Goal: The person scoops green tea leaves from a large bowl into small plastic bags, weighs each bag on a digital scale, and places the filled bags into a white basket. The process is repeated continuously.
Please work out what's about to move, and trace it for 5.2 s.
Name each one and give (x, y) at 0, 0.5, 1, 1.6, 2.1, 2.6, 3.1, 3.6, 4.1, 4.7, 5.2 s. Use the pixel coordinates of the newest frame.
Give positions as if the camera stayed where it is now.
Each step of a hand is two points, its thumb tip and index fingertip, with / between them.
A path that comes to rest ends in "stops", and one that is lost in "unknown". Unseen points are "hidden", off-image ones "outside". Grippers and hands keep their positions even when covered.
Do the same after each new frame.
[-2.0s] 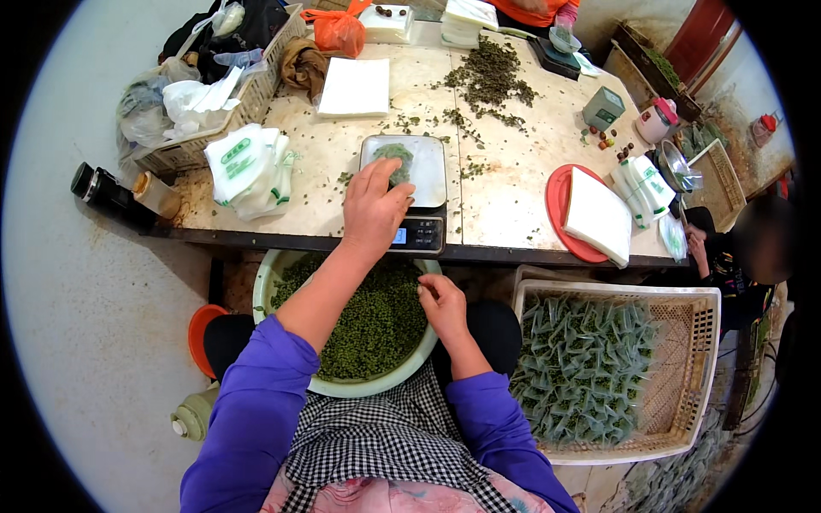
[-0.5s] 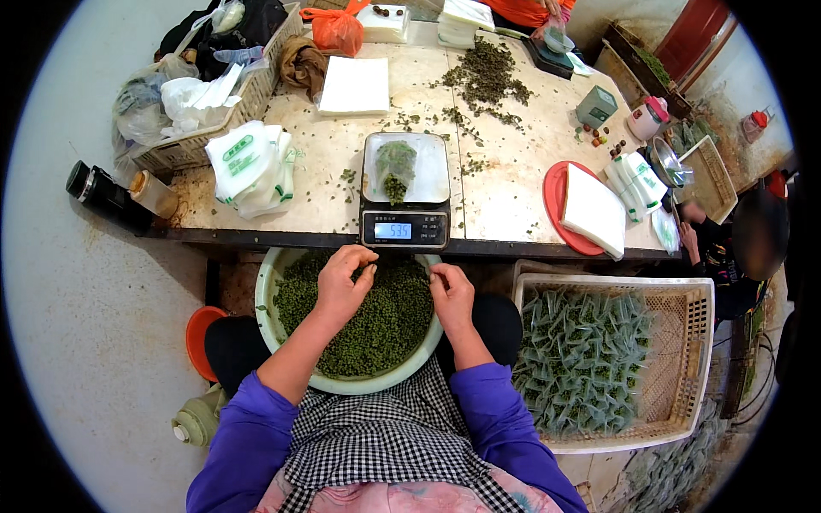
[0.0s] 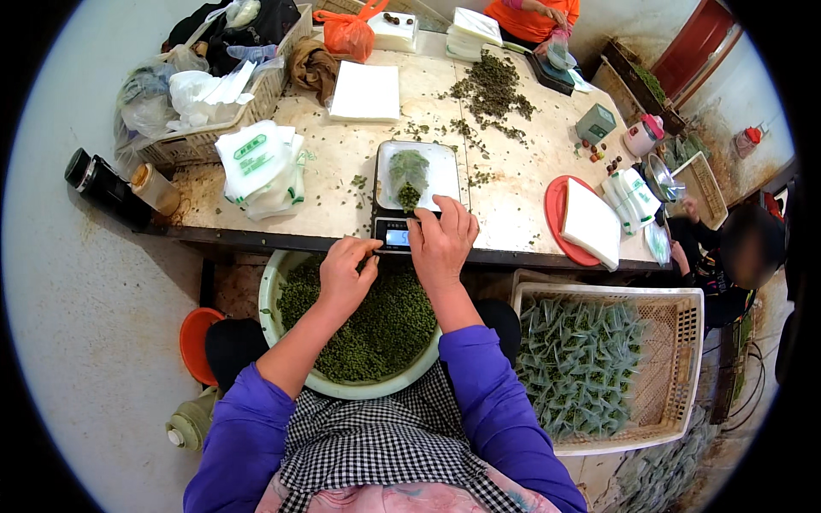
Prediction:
small clear plastic bag of green leaves: (408, 174) (407, 174) (403, 184) (358, 334) (358, 328) (382, 340) (419, 356) (665, 393) (614, 416) (627, 424) (627, 424)
left hand: (372, 260)/(377, 246) (378, 278)/(381, 263) (361, 270)/(351, 244) (358, 350)/(352, 320) (356, 349)/(350, 316) (373, 349)/(374, 323) (412, 363)/(422, 333) (415, 337)/(431, 310) (388, 336)/(399, 312) (322, 301)/(322, 299) (298, 295)/(298, 292)
right hand: (415, 221)/(419, 214) (418, 203)/(433, 177) (424, 191)/(427, 177) (369, 377)/(367, 337) (361, 349)/(357, 341) (391, 363)/(386, 355) (424, 373)/(421, 366) (650, 405)/(656, 396) (617, 421)/(614, 420) (588, 334)/(589, 336) (441, 293)/(447, 297)

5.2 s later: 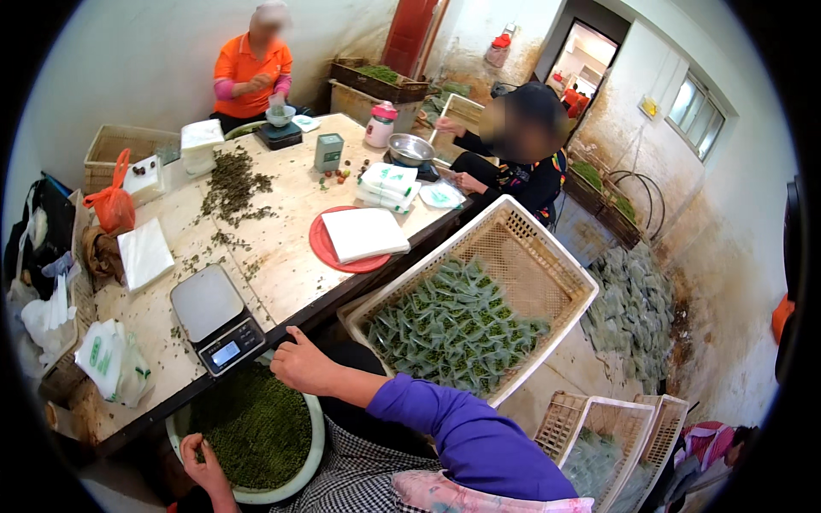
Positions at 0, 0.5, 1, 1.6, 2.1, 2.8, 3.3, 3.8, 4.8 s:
small clear plastic bag with green print: hidden hidden (104, 353) (130, 358) (253, 442) (208, 446) (210, 439) (212, 439) (248, 431)
left hand: (202, 445)/(199, 442) (169, 428)/(161, 424) (126, 382)/(121, 376) (147, 387)/(142, 392) (266, 471)/(257, 459) (216, 457)/(213, 460) (217, 455)/(213, 457) (218, 454)/(214, 455) (256, 446)/(245, 438)
right hand: (281, 374)/(286, 372) (248, 405)/(246, 401) (180, 390)/(174, 384) (141, 365)/(142, 354) (268, 441)/(268, 438) (282, 450)/(261, 439) (261, 432)/(242, 415) (291, 443)/(271, 437) (236, 415)/(232, 390)

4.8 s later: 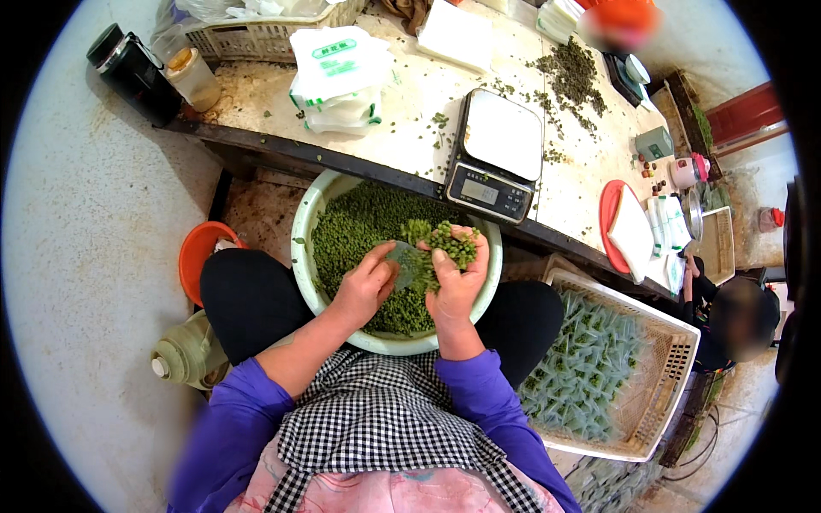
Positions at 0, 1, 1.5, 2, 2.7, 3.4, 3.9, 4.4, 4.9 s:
small clear plastic bag with green print: (403, 263) (390, 255) (379, 239) (373, 244) (381, 251) (369, 248) (387, 254) (389, 247) (435, 219)
handful of green leaves: (450, 244) (399, 251) hidden hidden hidden hidden hidden hidden hidden
left hand: (389, 279)/(393, 266) (381, 278)/(378, 272) (363, 260)/(359, 260) (356, 255)/(350, 253) (373, 269)/(367, 268) (376, 274)/(372, 268) (378, 278)/(377, 274) (365, 242)/(365, 228) (364, 228)/(366, 220)
right hand: (432, 252)/(458, 230) (398, 258)/(401, 231) (418, 250)/(424, 228) (393, 287)/(402, 272) (403, 261)/(400, 255) (381, 263)/(375, 251) (398, 254)/(399, 242) (412, 263)/(408, 245) (464, 208)/(471, 209)

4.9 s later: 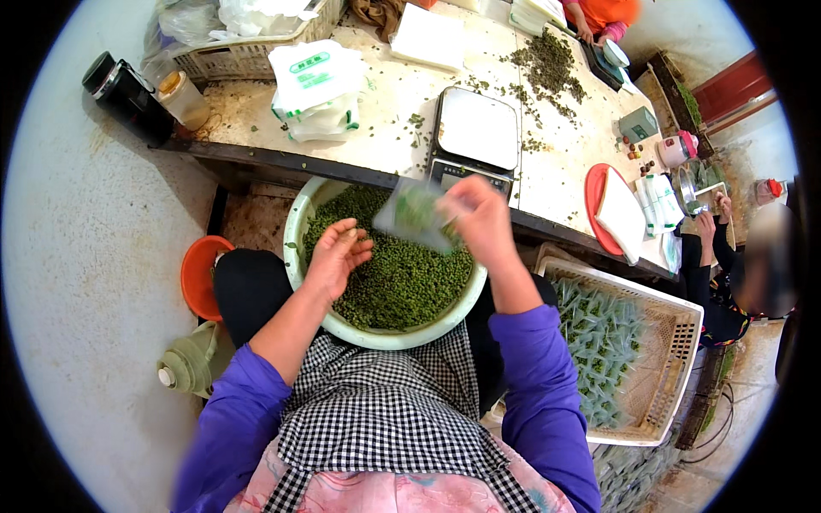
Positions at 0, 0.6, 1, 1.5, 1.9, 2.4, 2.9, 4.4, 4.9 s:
small clear plastic bag with green print: (416, 214) (483, 124) stops
left hand: (352, 230)/(354, 222) (384, 240)/(373, 238) (403, 262)/(403, 254) (406, 236)/(405, 231) (464, 147)/(469, 143) (471, 150)/(473, 141) (412, 235)/(415, 224) (454, 181)/(477, 153) (448, 170)/(463, 147)
right hand: (442, 201)/(449, 201) (486, 203)/(486, 194) (408, 263)/(411, 239) (436, 253)/(442, 241) (444, 251)/(450, 238) (435, 253)/(439, 242) (453, 246)/(456, 239) (481, 167)/(484, 165) (475, 202)/(481, 196)

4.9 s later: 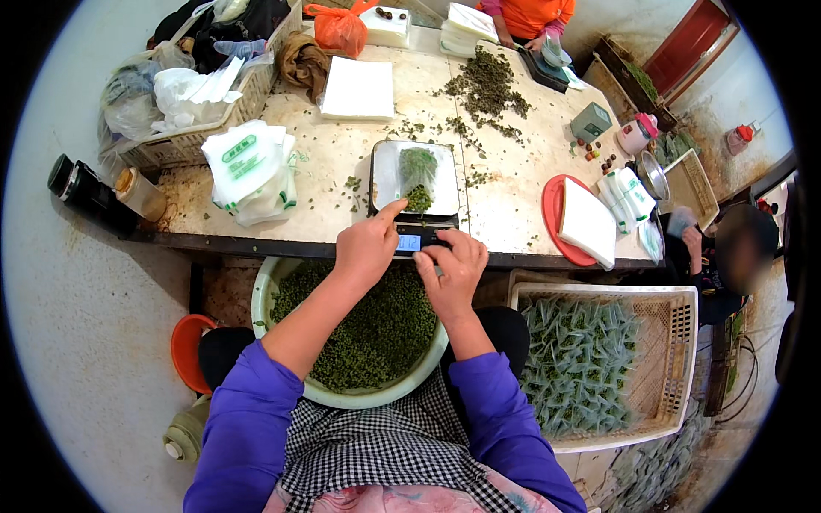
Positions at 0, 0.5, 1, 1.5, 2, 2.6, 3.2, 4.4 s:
small clear plastic bag with green print: (417, 174) (417, 174) (417, 174) (417, 174) (417, 174) (419, 162) (395, 360) (658, 359)
left hand: (392, 228)/(403, 201) (404, 227)/(416, 201) (403, 234)/(427, 200) (400, 235)/(410, 202) (364, 322)/(369, 309) (378, 302)/(375, 283) (389, 371)/(382, 331) (417, 337)/(431, 303)
right hand: (423, 255)/(429, 248) (430, 215)/(437, 206) (432, 215)/(436, 213) (418, 271)/(425, 267) (432, 222)/(452, 195) (438, 169)/(437, 167) (408, 383)/(416, 360) (640, 371)/(643, 366)

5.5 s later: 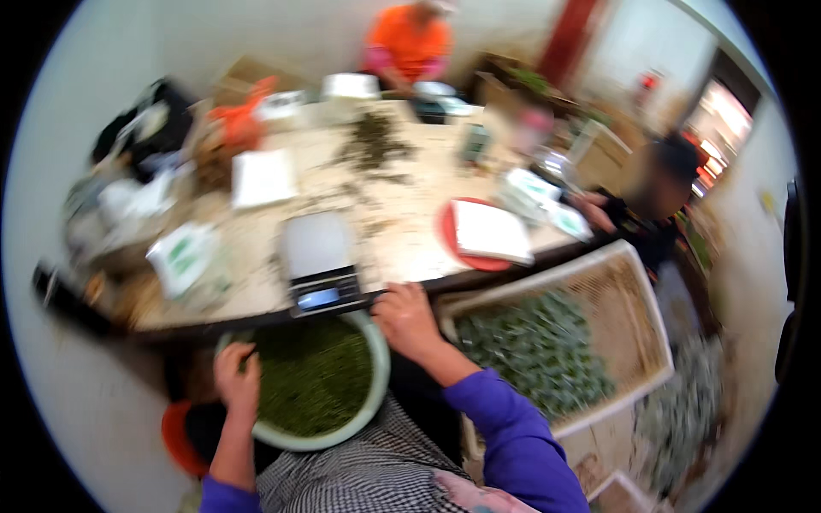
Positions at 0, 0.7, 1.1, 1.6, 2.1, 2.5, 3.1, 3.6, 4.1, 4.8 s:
small clear plastic bag with green print: hidden (185, 254) (187, 256) (264, 358) (244, 390) (238, 377) (262, 380) (260, 378) (286, 379) (280, 385)
handful of green leaves: hidden hidden hidden hidden hidden hidden hidden hidden (297, 352) (271, 370)
left hand: (251, 359)/(248, 352) (202, 289)/(197, 280) (200, 284)/(192, 288) (289, 397)/(285, 392) (244, 406)/(240, 401) (236, 390)/(228, 391) (260, 392)/(255, 389) (263, 389)/(257, 386) (288, 394)/(283, 389) (291, 400)/(282, 395)
right hand: (379, 317)/(381, 314) (261, 303)/(259, 294) (207, 274)/(215, 242) (290, 364)/(293, 359) (278, 370)/(276, 359) (299, 386)/(287, 377) (307, 408)/(296, 381) (312, 374)/(302, 363) (290, 358)/(292, 336) (276, 377)/(268, 352)

